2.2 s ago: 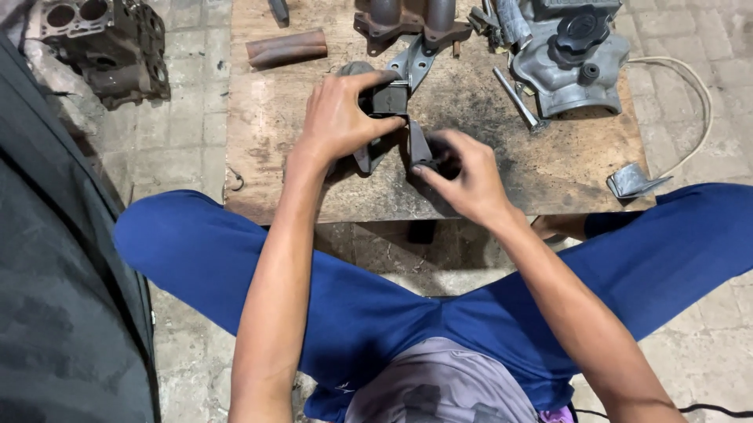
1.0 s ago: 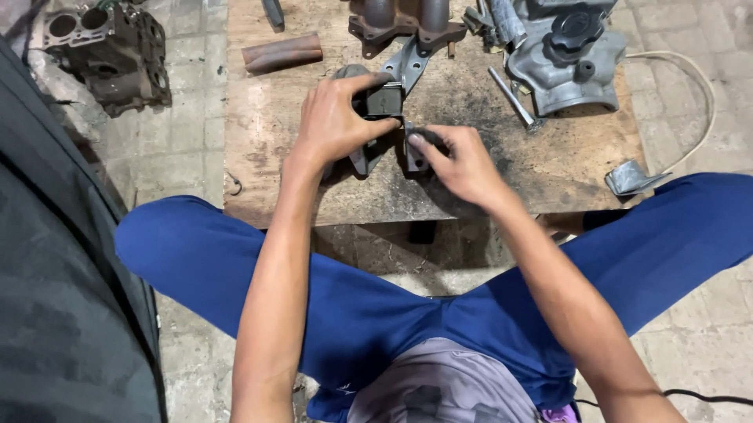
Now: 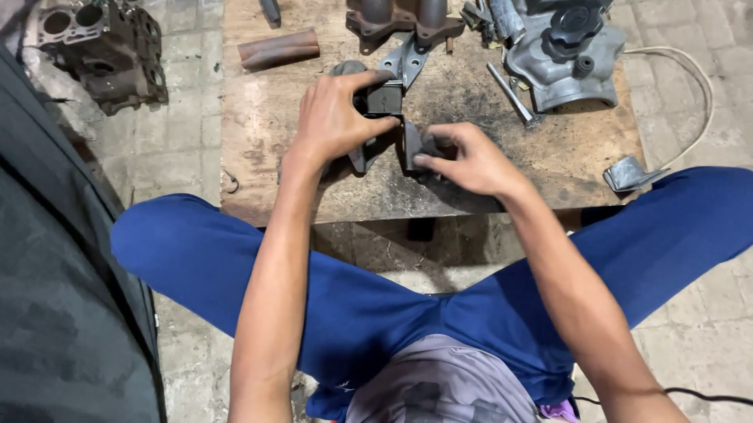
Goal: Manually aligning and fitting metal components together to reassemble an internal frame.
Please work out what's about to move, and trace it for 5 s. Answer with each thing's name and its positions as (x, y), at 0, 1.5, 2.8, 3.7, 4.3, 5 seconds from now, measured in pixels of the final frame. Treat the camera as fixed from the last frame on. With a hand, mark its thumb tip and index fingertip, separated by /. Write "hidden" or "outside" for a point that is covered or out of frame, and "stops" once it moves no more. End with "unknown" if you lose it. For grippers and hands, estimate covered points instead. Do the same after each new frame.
small dark crumpled rag: (433, 146) (429, 127) (453, 123) (445, 129) (433, 123) (438, 119)
left hand: (389, 126)/(378, 80) (391, 128)/(388, 84) (390, 126)/(392, 82) (388, 127)/(391, 83) (394, 129)/(396, 87) (391, 130)/(396, 87)
right hand: (422, 165)/(419, 159) (413, 131)/(435, 166) (438, 130)/(440, 109) (434, 139)/(431, 128) (417, 134)/(415, 126) (413, 128)/(429, 110)

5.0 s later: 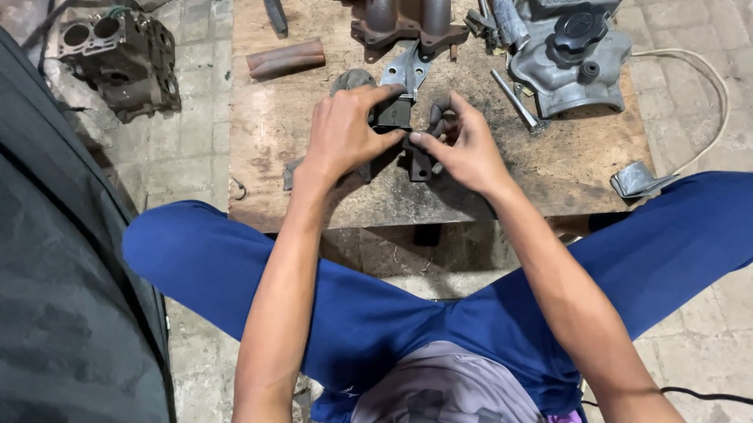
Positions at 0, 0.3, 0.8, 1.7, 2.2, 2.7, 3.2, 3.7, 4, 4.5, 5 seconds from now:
small dark crumpled rag: (440, 123) (440, 119) (437, 118) (438, 120) (435, 119) (422, 125) (413, 123) (487, 127) (487, 156) (472, 173) (447, 167)
left hand: (394, 134)/(398, 92) (394, 134)/(397, 93) (396, 133)/(398, 93) (393, 137)/(397, 96) (396, 136)/(398, 95) (394, 136)/(396, 97) (396, 138)/(396, 99) (396, 141)/(397, 95) (412, 146)/(393, 76) (385, 126)/(377, 79) (353, 130)/(349, 133)
right hand: (415, 132)/(431, 114) (420, 133)/(430, 112) (412, 130)/(424, 111) (424, 141)/(425, 121) (418, 139)/(424, 117) (402, 141)/(413, 118) (402, 139)/(410, 118) (476, 116)/(479, 99) (472, 160)/(469, 140) (470, 179)/(458, 161) (439, 176)/(437, 160)

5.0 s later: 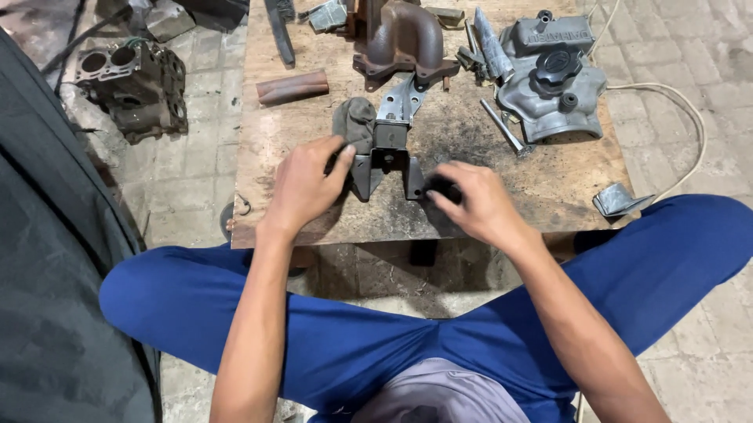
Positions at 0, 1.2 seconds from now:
small dark crumpled rag: (441, 187) (439, 169)
left hand: (352, 152)/(349, 155) (393, 161)/(371, 162)
right hand: (434, 195)/(431, 180) (422, 182)/(436, 177)

